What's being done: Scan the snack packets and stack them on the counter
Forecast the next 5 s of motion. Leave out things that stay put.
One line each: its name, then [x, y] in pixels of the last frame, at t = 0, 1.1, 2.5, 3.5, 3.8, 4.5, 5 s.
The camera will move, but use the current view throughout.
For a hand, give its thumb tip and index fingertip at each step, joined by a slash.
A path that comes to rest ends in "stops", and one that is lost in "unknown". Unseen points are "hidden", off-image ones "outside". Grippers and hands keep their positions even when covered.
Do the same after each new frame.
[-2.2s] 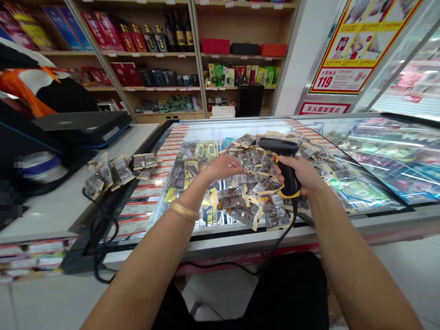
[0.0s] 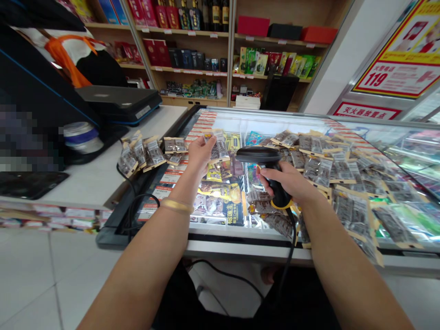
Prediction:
black and yellow barcode scanner: [269, 167] [215, 153] [298, 153] [333, 160] [329, 161] [284, 164] [283, 167]
tan-edged clear snack packet: [217, 147] [152, 139] [166, 145] stops
tan-edged clear snack packet: hidden hidden hidden [283, 164] [272, 164] [229, 141] [229, 142]
left hand: [218, 136]/[216, 136] [156, 131]/[151, 134] [225, 134]/[223, 126] [288, 167]/[277, 171] [279, 164]/[271, 162] [231, 148]/[226, 140] [229, 147]/[225, 139]
right hand: [256, 172]/[262, 179] [196, 156]/[209, 161] [280, 152]/[281, 154] [320, 154]/[316, 158] [317, 155]/[314, 159] [271, 165]/[273, 168] [270, 170]/[274, 174]

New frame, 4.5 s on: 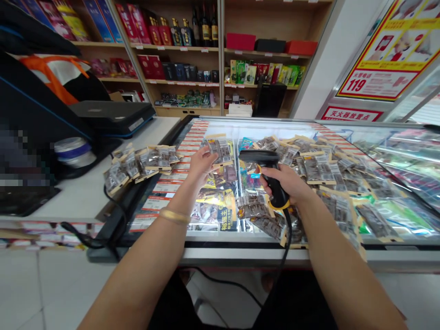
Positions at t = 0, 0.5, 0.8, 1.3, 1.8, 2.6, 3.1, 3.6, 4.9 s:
black and yellow barcode scanner: [269, 170] [268, 173] [267, 173] [264, 166] [221, 162] [257, 158] [316, 171] [315, 170] [262, 177]
tan-edged clear snack packet: [219, 150] [219, 151] [219, 152] [209, 147] [130, 154] [133, 166] stops
tan-edged clear snack packet: hidden hidden hidden hidden hidden hidden [263, 171] [261, 169] [219, 153]
left hand: [221, 156]/[216, 149] [219, 156]/[216, 148] [219, 156]/[215, 148] [208, 148]/[202, 140] [151, 151]/[147, 144] [197, 144]/[196, 134] [270, 170]/[266, 171] [266, 172]/[260, 170] [210, 156]/[210, 154]
right hand: [256, 172]/[259, 174] [255, 176]/[261, 180] [256, 176]/[261, 181] [251, 168]/[255, 169] [207, 165]/[214, 168] [243, 160]/[246, 161] [303, 168]/[300, 170] [302, 167]/[299, 169] [248, 179]/[258, 186]

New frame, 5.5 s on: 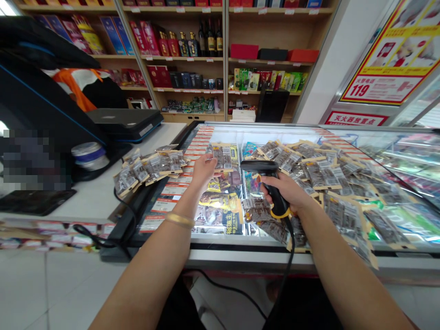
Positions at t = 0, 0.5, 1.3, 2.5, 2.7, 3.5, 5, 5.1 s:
black and yellow barcode scanner: [269, 179] [246, 167] [263, 163] [330, 171] [293, 166] [278, 177] [268, 161] [288, 161]
tan-edged clear snack packet: [224, 157] [168, 140] [149, 155] [149, 155] [149, 155] [149, 155] hidden hidden
tan-edged clear snack packet: [271, 149] hidden hidden [267, 148] [229, 149] [222, 152] [147, 152] [147, 152]
left hand: [217, 159]/[217, 157] [161, 141]/[165, 131] [177, 148]/[169, 135] [264, 154]/[258, 152] [233, 156]/[229, 151] [223, 157]/[223, 152] [179, 144]/[177, 136] [202, 146]/[201, 137]
right hand: [257, 180]/[262, 185] [231, 170]/[240, 173] [248, 165]/[251, 165] [316, 168]/[310, 170] [281, 167]/[279, 168] [267, 180]/[270, 184] [254, 163]/[257, 164] [277, 162]/[277, 162]

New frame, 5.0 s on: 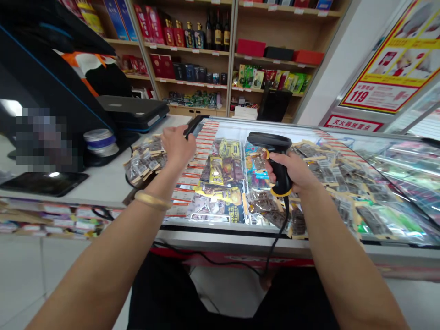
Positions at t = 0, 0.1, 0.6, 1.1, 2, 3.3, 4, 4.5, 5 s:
black and yellow barcode scanner: [276, 156] [294, 157] [340, 170] [336, 172] [296, 173] [268, 155] [251, 159] [328, 166] [344, 174]
tan-edged clear snack packet: hidden hidden [276, 147] [271, 142] [240, 149] [177, 124] [153, 139] [162, 138] [162, 138]
tan-edged clear snack packet: hidden hidden hidden hidden hidden hidden hidden [275, 164] [289, 168]
left hand: [189, 136]/[187, 128] [211, 139]/[209, 130] [270, 146]/[262, 141] [267, 145]/[265, 145] [238, 151]/[236, 151] [170, 125]/[171, 117] [169, 139]/[160, 130] [264, 164]/[263, 157] [294, 177]/[279, 171]
right hand: [264, 156]/[265, 158] [285, 156]/[283, 158] [330, 168]/[324, 170] [324, 170]/[318, 172] [286, 174]/[286, 177] [254, 157]/[255, 159] [240, 161]/[242, 163] [317, 163]/[312, 165] [334, 171]/[326, 172]

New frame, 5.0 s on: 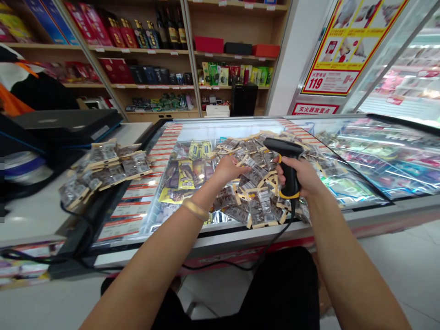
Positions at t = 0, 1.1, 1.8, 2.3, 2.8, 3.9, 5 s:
black and yellow barcode scanner: [287, 160] [233, 170] [225, 158] [190, 163] [201, 160] [263, 160] [278, 165]
tan-edged clear snack packet: [245, 162] [189, 155] [159, 143] [97, 154] [96, 158] [95, 167] [95, 167]
left hand: [252, 170]/[238, 167] [187, 150]/[185, 149] [155, 136]/[156, 135] [118, 154]/[102, 146] [115, 151]/[93, 145] [179, 148]/[168, 133] unknown
right hand: [277, 159]/[275, 161] [221, 174]/[230, 178] [212, 162]/[220, 164] [174, 167]/[186, 169] [187, 163]/[197, 165] [252, 160]/[253, 162] [268, 164]/[270, 167]

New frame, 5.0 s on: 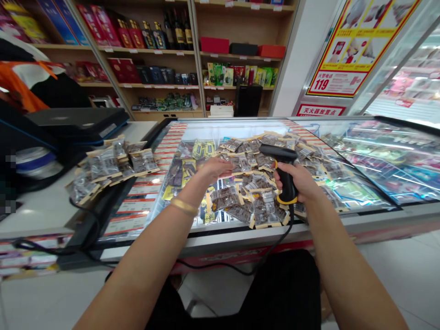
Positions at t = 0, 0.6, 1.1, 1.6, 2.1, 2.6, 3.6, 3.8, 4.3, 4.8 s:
black and yellow barcode scanner: [283, 166] [258, 169] [257, 170] [257, 162] [185, 163] [198, 160] [270, 155] [270, 154] [269, 157] [262, 162]
tan-edged clear snack packet: hidden [204, 153] [203, 152] [186, 148] [99, 155] [97, 154] [142, 150] stops
tan-edged clear snack packet: [225, 197] [225, 197] [225, 197] [225, 197] hidden hidden [225, 177] [219, 165] [218, 158] [217, 157]
right hand: [273, 165]/[275, 168] [246, 172]/[249, 174] [245, 173]/[252, 177] [242, 168]/[248, 167] [171, 167]/[180, 169] [186, 161]/[192, 163] [260, 153]/[262, 157] [261, 153]/[264, 157] [260, 157]/[261, 159] [253, 164]/[254, 166]

